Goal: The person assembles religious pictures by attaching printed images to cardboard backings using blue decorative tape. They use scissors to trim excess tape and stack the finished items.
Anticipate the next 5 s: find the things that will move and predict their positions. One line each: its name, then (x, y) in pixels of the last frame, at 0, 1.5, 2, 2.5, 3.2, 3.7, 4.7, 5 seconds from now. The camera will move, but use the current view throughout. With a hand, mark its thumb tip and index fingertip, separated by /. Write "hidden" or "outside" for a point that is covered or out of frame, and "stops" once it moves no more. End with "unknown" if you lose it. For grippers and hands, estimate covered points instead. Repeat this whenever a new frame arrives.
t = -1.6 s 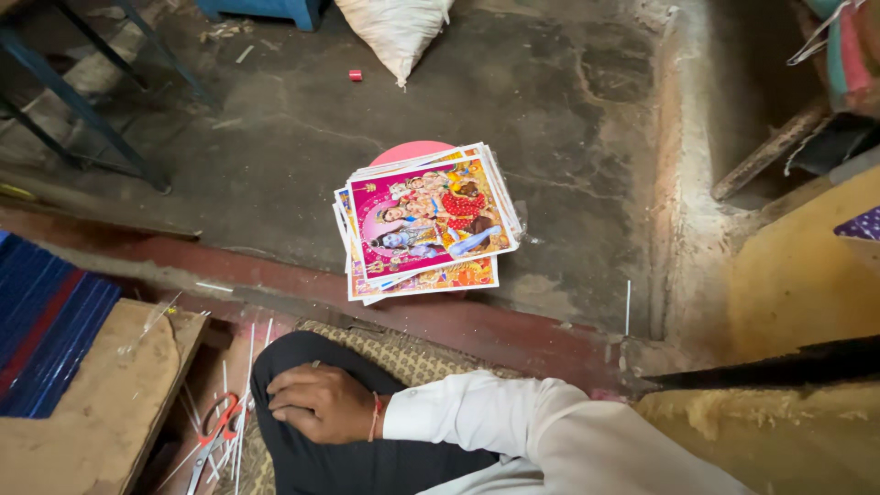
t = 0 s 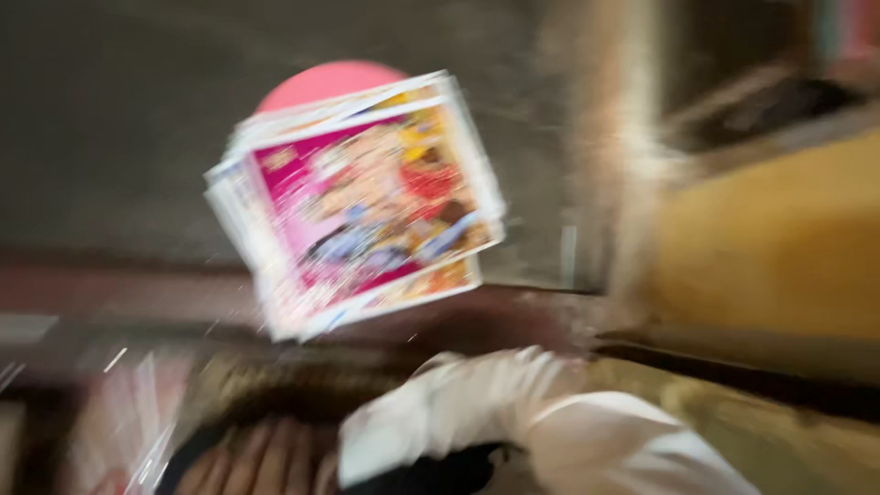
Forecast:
magenta Shiva family print: (369, 213) (369, 213) (369, 213) (369, 213) (369, 213) (371, 183) (325, 303) (216, 379)
right hand: (313, 488)/(285, 476) outside outside outside outside (380, 251)/(364, 236) (355, 397)/(345, 386) (344, 405)/(367, 394)

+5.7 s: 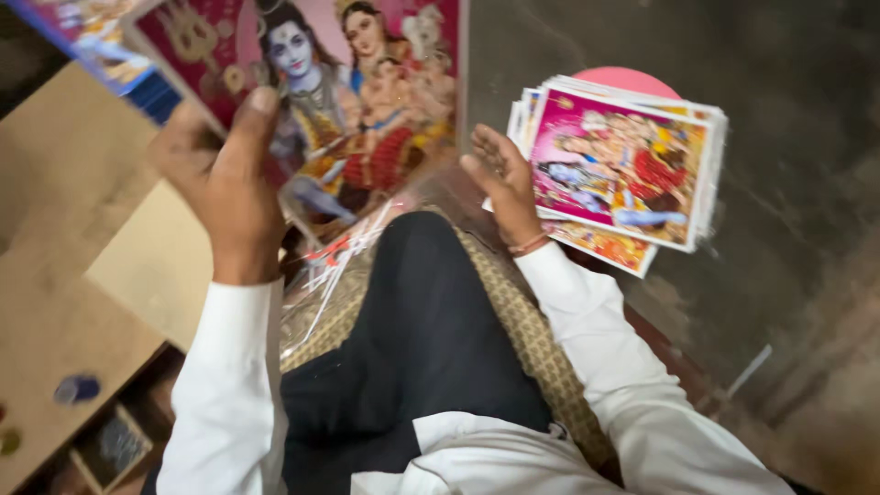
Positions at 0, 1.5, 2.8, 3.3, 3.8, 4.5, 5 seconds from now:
magenta Shiva family print: (330, 96) (170, 263) (170, 263) (170, 263) (170, 263) (170, 263) (160, 275)
blue-bordered finished Shiva pictures: (83, 41) (149, 10) hidden hidden (180, 39) (179, 40) hidden
left hand: (259, 103)/(256, 96) (159, 86)/(136, 81) unknown
right hand: (465, 163)/(474, 136) outside unknown

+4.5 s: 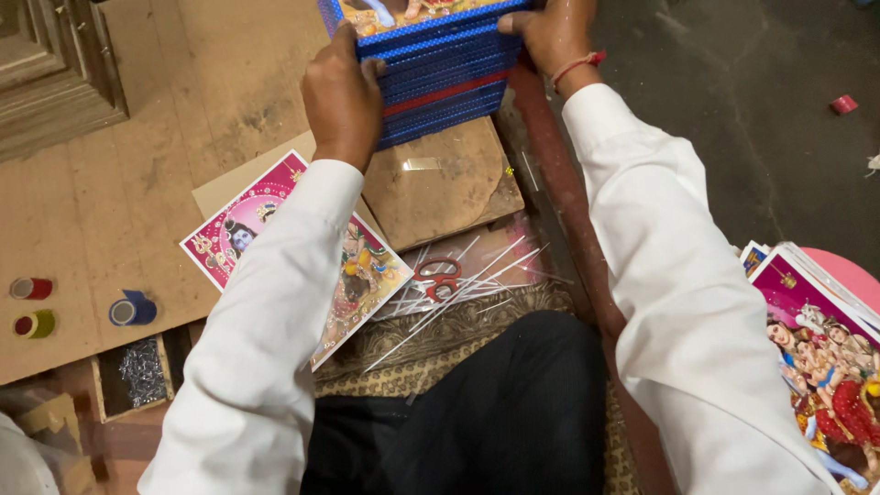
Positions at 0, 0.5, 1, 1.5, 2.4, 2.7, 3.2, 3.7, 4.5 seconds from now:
magenta Shiva family print: (309, 258) (292, 268) (312, 273) (494, 381) (527, 415) (540, 414) (525, 421) (614, 430) (698, 368)
magenta Shiva family print: (822, 364) (822, 364) (822, 364) (829, 377) (526, 419) (528, 416) (515, 421) (607, 434) (686, 375)
green Rama court print: hidden hidden hidden hidden (848, 408) (848, 408) (822, 387) (844, 377) outside
bunch of religious prints: (820, 360) (820, 360) (820, 360) (820, 360) (820, 360) (820, 360) (796, 375) (833, 371) (859, 366)
left hand: (370, 64)/(353, 36) (294, 216)/(240, 198) (270, 305)/(256, 297) (419, 451)/(395, 426) (445, 433)/(451, 447) (480, 459)/(476, 436) (464, 456)/(456, 428) (560, 443)/(551, 406) (644, 371)/(654, 341)
right hand: (496, 16)/outside (444, 168)/(451, 137) (640, 395)/(677, 373) (776, 436)/(772, 424) (674, 439)/(699, 423) (608, 453)/(611, 413) (739, 404)/(704, 389) (782, 364)/(778, 359) (845, 373)/(832, 368)

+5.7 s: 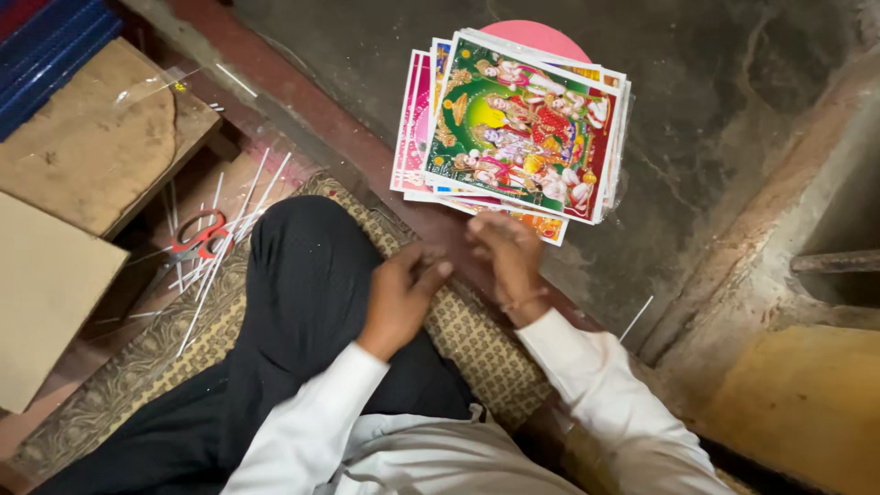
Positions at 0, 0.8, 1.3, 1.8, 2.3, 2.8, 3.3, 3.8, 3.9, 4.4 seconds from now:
green Rama court print: (523, 128) (476, 147) (297, 42) (7, 68) outside outside outside outside outside outside
left hand: (445, 268)/(442, 254) (447, 253)/(444, 240) (248, 133)/(246, 106) outside outside (58, 367)/outside (47, 372)/outside (4, 394)/outside outside (59, 342)/(88, 332)
right hand: (484, 216)/(485, 208) (491, 232)/(489, 231) (403, 195)/(423, 196) (235, 119)/(227, 77) (70, 227)/(70, 216) (99, 249)/(82, 215) (123, 257)/(86, 238) (90, 292)/(51, 260) (93, 288)/(56, 259) (121, 289)/(92, 272)

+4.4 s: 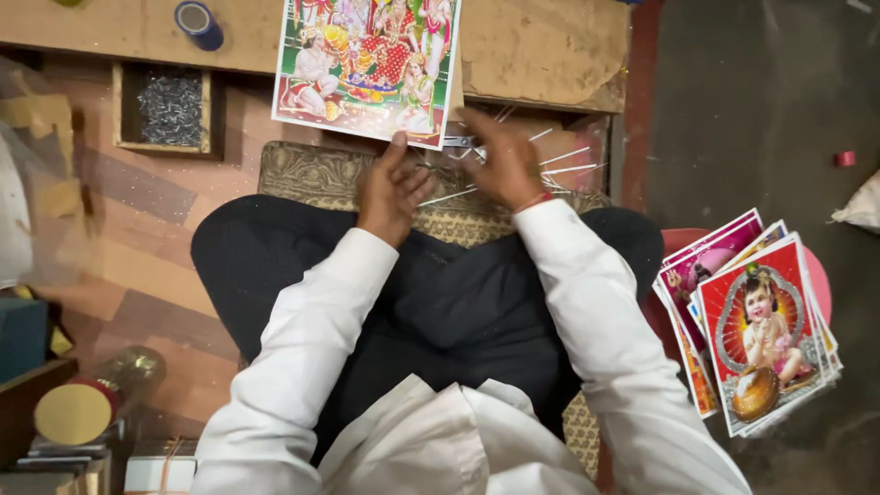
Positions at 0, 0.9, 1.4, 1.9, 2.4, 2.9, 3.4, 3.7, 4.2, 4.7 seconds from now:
green Rama court print: (369, 48) (374, 49) (385, 67) (393, 78) (392, 75) (393, 73) (408, 77) stops
orange-handled scissors: (474, 144) (507, 224) (470, 235) (470, 233) (466, 233) (467, 234) (475, 216) (478, 216) (480, 207) (485, 203)
left hand: (397, 131)/(392, 135) (419, 128)/(417, 128) (440, 146)/(435, 138) (445, 154)/(442, 146) (445, 155)/(442, 145) (447, 153)/(443, 144) (455, 164)/(455, 164) (456, 164)/(457, 167) (458, 171)/(457, 172) (458, 171)/(457, 164)
right hand: (465, 146)/(468, 119) (494, 219)/(488, 236) (466, 236)/(454, 244) (461, 233)/(452, 227) (456, 237)/(455, 223) (454, 240)/(454, 225) (466, 216)/(460, 206) (463, 216)/(461, 206) (472, 194)/(465, 205) (474, 190)/(469, 195)

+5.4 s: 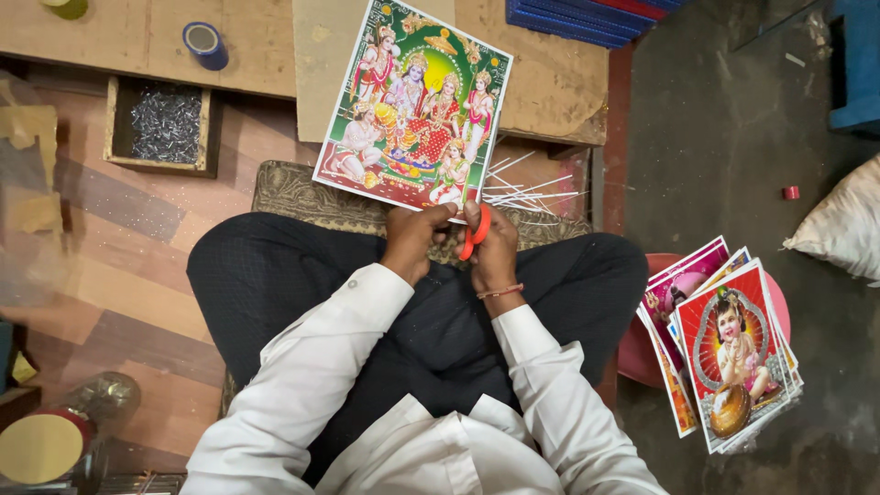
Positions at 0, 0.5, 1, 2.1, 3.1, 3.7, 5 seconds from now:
green Rama court print: (414, 110) (424, 130) (421, 123) (422, 133) (400, 121) (381, 79) (379, 44)
orange-handled scissors: (478, 217) (499, 190) (486, 222) (498, 197) (507, 211) (482, 184) (447, 176)
left hand: (451, 207)/(448, 204) (449, 228)/(445, 217) (451, 221)/(448, 213) (453, 236)/(446, 227) (413, 209)/(416, 206) (422, 159)/(429, 157) (334, 151)/(315, 111)
right hand: (473, 203)/(462, 214) (497, 185)/(480, 197) (498, 215)/(470, 225) (497, 181)/(484, 197) (516, 180)/(513, 194) (474, 175)/(482, 173) (434, 153)/(449, 119)

